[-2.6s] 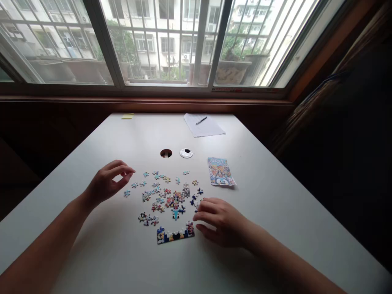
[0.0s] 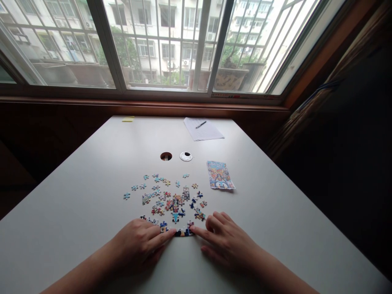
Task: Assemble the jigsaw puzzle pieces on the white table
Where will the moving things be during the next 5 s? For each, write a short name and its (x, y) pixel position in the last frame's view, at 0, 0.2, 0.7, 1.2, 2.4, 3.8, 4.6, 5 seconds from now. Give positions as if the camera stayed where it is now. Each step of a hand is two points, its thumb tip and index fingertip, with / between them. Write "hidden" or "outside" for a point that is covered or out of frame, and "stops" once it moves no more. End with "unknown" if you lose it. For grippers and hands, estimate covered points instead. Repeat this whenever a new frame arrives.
small multicolored puzzle piece: (155, 222) (155, 222) (155, 222) (155, 222) (154, 223) (154, 195) (169, 170) (170, 170)
left hand: (162, 244)/(175, 232) (162, 244)/(175, 232) (136, 216)/(145, 215) (140, 225)/(147, 218) (152, 225)/(157, 222) (151, 196)/(151, 193) (167, 173)/(165, 169) (168, 175)/(169, 170)
right hand: (203, 248)/(192, 228) (204, 248)/(192, 229) (221, 227)/(209, 217) (228, 215)/(220, 212) (227, 217)/(218, 212) (214, 222)/(203, 221) (201, 179)/(195, 178) (205, 176)/(199, 174)

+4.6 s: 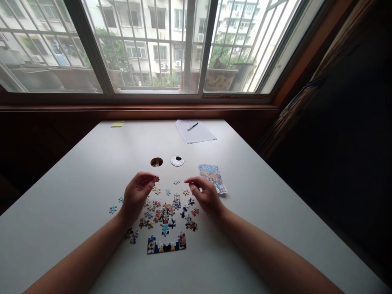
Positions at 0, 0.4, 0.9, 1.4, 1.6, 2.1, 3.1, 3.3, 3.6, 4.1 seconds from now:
small multicolored puzzle piece: (157, 179) (158, 179) (159, 178) (164, 183) (165, 184) (166, 187) (167, 186) (168, 187) (168, 188) (170, 192)
left hand: (155, 181)/(154, 177) (156, 183)/(157, 178) (158, 184)/(159, 174) (163, 189)/(164, 182) (164, 189)/(163, 183) (165, 192)/(166, 185) (164, 190)/(167, 184) (164, 191)/(168, 184) (166, 192)/(169, 186) (168, 197)/(170, 190)
right hand: (192, 185)/(186, 184) (196, 182)/(190, 179) (195, 184)/(189, 183) (194, 185)/(188, 184) (193, 185)/(187, 185) (191, 189)/(184, 188) (187, 189)/(184, 190) (188, 189)/(184, 190) (188, 189)/(184, 190) (186, 192)/(182, 193)

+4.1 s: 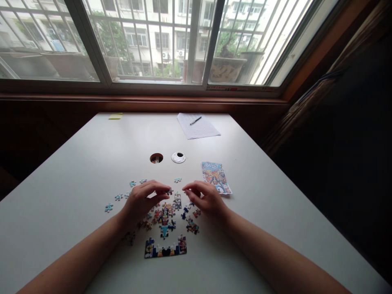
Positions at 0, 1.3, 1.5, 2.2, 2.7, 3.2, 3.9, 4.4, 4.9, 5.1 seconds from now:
small multicolored puzzle piece: (170, 192) (174, 196) (174, 197) (174, 196) (174, 197) (176, 198) stops
left hand: (168, 198)/(170, 190) (169, 200)/(175, 194) (170, 201)/(176, 196) (169, 199)/(172, 195) (171, 203)/(170, 198) (172, 209)/(169, 203) (173, 209)/(170, 203) (170, 201)/(173, 200) stops
right hand: (187, 192)/(184, 192) (184, 199)/(177, 197) (184, 199)/(178, 198) (183, 200)/(177, 199) (183, 201)/(177, 199) (182, 202)/(178, 202) (182, 202)/(181, 203) stops

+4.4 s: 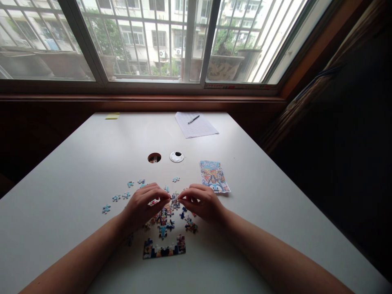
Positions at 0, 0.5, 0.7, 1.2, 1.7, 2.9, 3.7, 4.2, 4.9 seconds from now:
small multicolored puzzle piece: (176, 197) (176, 197) (176, 197) (176, 197) (176, 197) (183, 182) (183, 185) (181, 188) (180, 193)
left hand: (168, 201)/(171, 199) (168, 200)/(171, 199) (168, 200)/(170, 199) (168, 200)/(171, 200) (168, 200)/(170, 200) (147, 181)/(151, 182) (113, 159)/(120, 161) (101, 147)/(107, 156) (97, 161)/(100, 165)

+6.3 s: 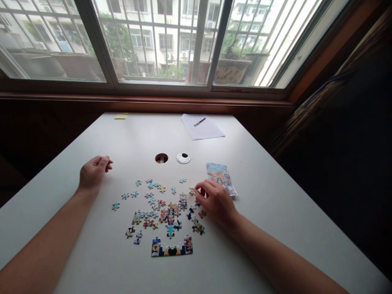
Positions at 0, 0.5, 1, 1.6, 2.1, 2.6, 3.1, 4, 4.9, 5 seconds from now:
left hand: (109, 159)/(111, 163) (109, 158)/(112, 163) (110, 158)/(113, 163) (110, 158)/(113, 163) (110, 159)/(113, 163) (110, 159)/(113, 163) (110, 158)/(113, 163) (114, 160)/(116, 166) (122, 165)/(123, 170) (124, 167)/(125, 172)
right hand: (198, 190)/(197, 193) (201, 185)/(200, 187) (200, 186)/(200, 189) (197, 191)/(197, 191) (198, 193)/(194, 193) (201, 191)/(194, 189) (193, 196)/(194, 192) (195, 197)/(192, 194) (191, 194)/(189, 191) (189, 194)/(187, 192)

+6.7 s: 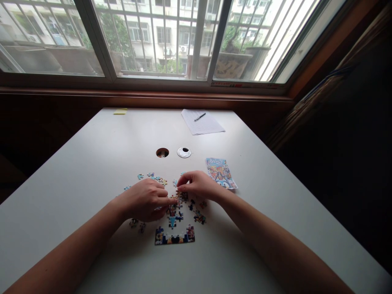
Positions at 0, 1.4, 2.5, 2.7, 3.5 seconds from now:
left hand: (165, 207)/(177, 204) (165, 207)/(176, 204) (168, 202)/(177, 199) (167, 202)/(176, 199) (133, 160)/(132, 170)
right hand: (179, 189)/(177, 188) (179, 192)/(178, 191) (192, 185)/(198, 187) (203, 187)/(210, 188) (222, 210)/(226, 212)

